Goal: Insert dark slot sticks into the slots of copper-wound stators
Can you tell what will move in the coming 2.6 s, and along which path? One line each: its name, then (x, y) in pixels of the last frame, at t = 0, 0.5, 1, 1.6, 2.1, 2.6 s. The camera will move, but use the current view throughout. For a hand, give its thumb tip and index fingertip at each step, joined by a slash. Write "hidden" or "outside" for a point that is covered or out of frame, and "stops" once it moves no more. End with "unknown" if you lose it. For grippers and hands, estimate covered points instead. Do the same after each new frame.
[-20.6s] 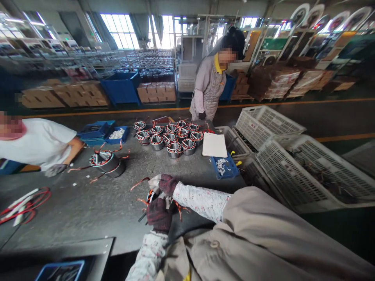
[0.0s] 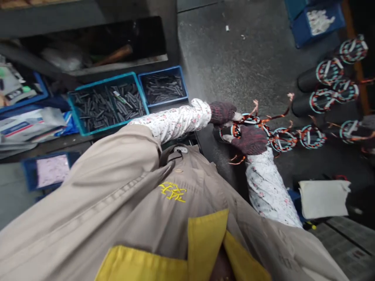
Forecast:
left hand: (245, 120)/(233, 126) (174, 81)/(166, 87) (201, 98)/(202, 95) (215, 126)/(214, 122) (217, 131)/(217, 126) (231, 103)/(231, 95)

